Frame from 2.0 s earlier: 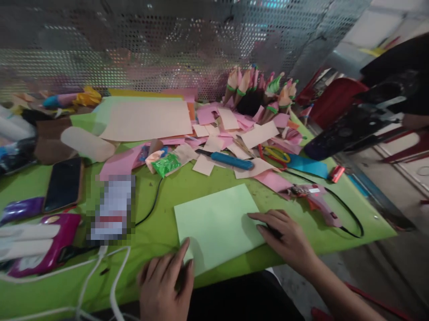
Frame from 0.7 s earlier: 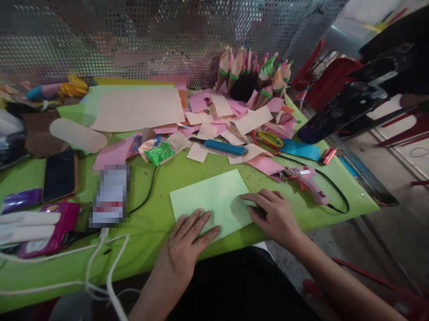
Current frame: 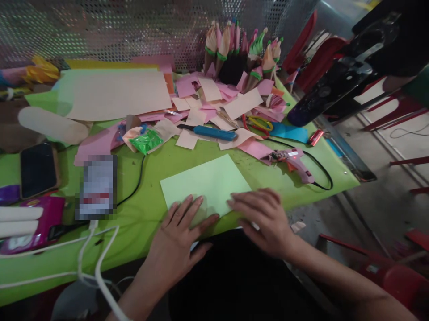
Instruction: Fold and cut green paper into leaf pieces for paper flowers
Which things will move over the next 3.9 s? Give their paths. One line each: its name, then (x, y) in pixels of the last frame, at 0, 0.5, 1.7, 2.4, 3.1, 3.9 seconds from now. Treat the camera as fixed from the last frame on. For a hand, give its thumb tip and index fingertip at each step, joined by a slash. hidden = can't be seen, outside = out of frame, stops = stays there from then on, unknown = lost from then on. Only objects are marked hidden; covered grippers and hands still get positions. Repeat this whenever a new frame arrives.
blue utility knife: (212, 133) (212, 133) (212, 133) (229, 133) (281, 194) (279, 199)
left hand: (208, 240)/(217, 217) (209, 238)/(217, 214) (207, 216)/(212, 193) (207, 206)/(215, 183) (209, 201)/(216, 180) (208, 201)/(218, 181)
right hand: (239, 217)/(223, 203) (250, 222)/(237, 208) (233, 171)/(223, 157) (239, 145)/(230, 128) (296, 204)/(276, 187) (293, 207)/(270, 193)

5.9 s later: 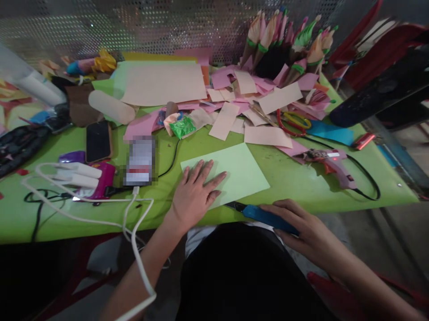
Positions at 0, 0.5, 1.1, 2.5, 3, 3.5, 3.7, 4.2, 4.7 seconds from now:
blue utility knife: (267, 218) (236, 232) (295, 224) (276, 216) (242, 226) (238, 226) (238, 226) (269, 211) (249, 98)
left hand: (217, 191)/(226, 173) (217, 192)/(226, 172) (216, 189)/(222, 171) (215, 187)/(223, 170) (216, 188)/(224, 170) (216, 188)/(223, 171) (216, 188)/(223, 171) (213, 179)/(218, 164) (210, 171)/(204, 150)
right hand: (278, 227)/(260, 209) (254, 238)/(232, 223) (304, 232)/(288, 214) (286, 225)/(272, 208) (256, 237)/(236, 216) (252, 236)/(232, 217) (251, 235)/(233, 217) (281, 220)/(261, 202) (258, 109)/(251, 93)

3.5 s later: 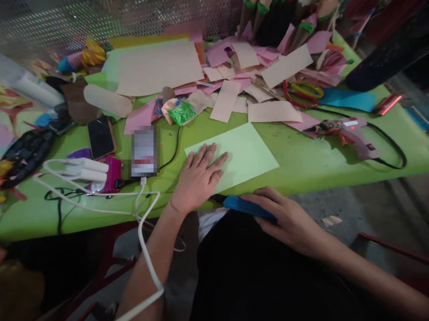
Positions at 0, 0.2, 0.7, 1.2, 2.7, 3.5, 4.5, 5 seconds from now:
light green paper sheet: (233, 158) (233, 158) (233, 158) (227, 163) (232, 167) (225, 183) (236, 166) (236, 159)
blue utility knife: (247, 207) (246, 207) (277, 188) (247, 73) (256, 77) stops
left hand: (221, 172)/(227, 154) (221, 172)/(227, 155) (217, 163)/(221, 147) (213, 156)/(205, 135) (187, 91)/(156, 78) (220, 192)/(222, 171) (231, 202)/(230, 175) (235, 184)/(232, 181)
right hand: (262, 215)/(240, 198) (260, 214)/(241, 199) (291, 196)/(269, 180) (260, 82)/(251, 65) (253, 206)/(234, 182) (259, 206)/(236, 195) (282, 172)/(269, 169) (274, 158)/(269, 162)

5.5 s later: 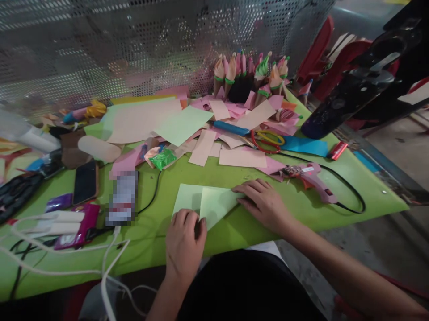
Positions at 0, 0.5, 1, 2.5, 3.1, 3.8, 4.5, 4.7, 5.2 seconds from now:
left hand: (200, 219)/(200, 226) (198, 215)/(197, 223) (198, 215)/(196, 222) (195, 218)/(202, 195) (196, 217)/(201, 198) (206, 217)/(218, 201) (224, 234)/(222, 213) (225, 233)/(224, 209) (211, 246)/(217, 219)
right hand: (239, 197)/(233, 192) (243, 204)/(230, 196) (248, 212)/(234, 201) (249, 213)/(231, 203) (248, 212)/(233, 203) (247, 212)/(232, 202) (235, 236)/(222, 215) (239, 230)/(227, 209) (251, 215)/(240, 198)

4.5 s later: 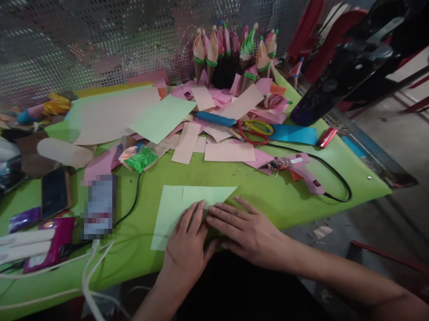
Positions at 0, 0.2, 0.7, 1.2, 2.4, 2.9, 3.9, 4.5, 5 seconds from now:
light green paper sheet: (188, 210) (187, 210) (187, 209) (188, 214) (197, 197) (184, 170) (197, 168) (202, 179) (192, 181)
left hand: (213, 235)/(210, 214) (213, 235)/(212, 210) (200, 250)/(204, 222) (172, 279)/(178, 252) (167, 187)/(136, 161) (154, 169)/(165, 163) (169, 169)/(171, 169) (157, 171)/(160, 167) (158, 164)/(154, 150)
right hand: (223, 238)/(209, 218) (227, 231)/(214, 210) (240, 214)/(228, 198) (239, 215)/(228, 201) (198, 189)/(208, 183) (194, 169)/(208, 162) (203, 163)/(203, 152) (214, 160)/(210, 156) (217, 162)/(205, 170)

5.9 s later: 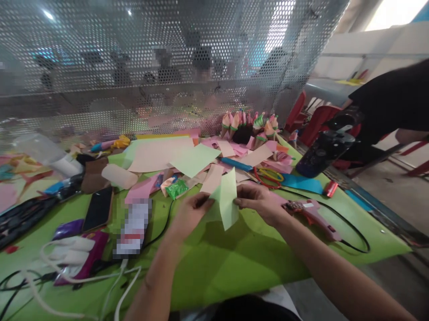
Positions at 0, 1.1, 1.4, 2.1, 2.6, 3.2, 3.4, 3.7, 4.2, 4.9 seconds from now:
light green paper sheet: (225, 200) (226, 187) (227, 186) (225, 189) (228, 194) (223, 227) (223, 241) (225, 242) (225, 240) (217, 230)
left hand: (216, 200)/(217, 201) (204, 188)/(195, 177) (229, 202)/(226, 202) (233, 208)/(228, 208) (219, 203)/(216, 198) (218, 229)/(214, 212) (203, 249)/(200, 218) (211, 269)/(220, 255) (208, 274)/(213, 253) (207, 248)/(206, 254)
right hand: (234, 202)/(232, 196) (250, 179)/(252, 177) (250, 179)/(251, 175) (246, 183)/(245, 176) (248, 192)/(248, 175) (259, 225)/(241, 227) (269, 245)/(241, 243) (271, 248)/(243, 243) (265, 244)/(245, 241) (247, 231)/(253, 238)

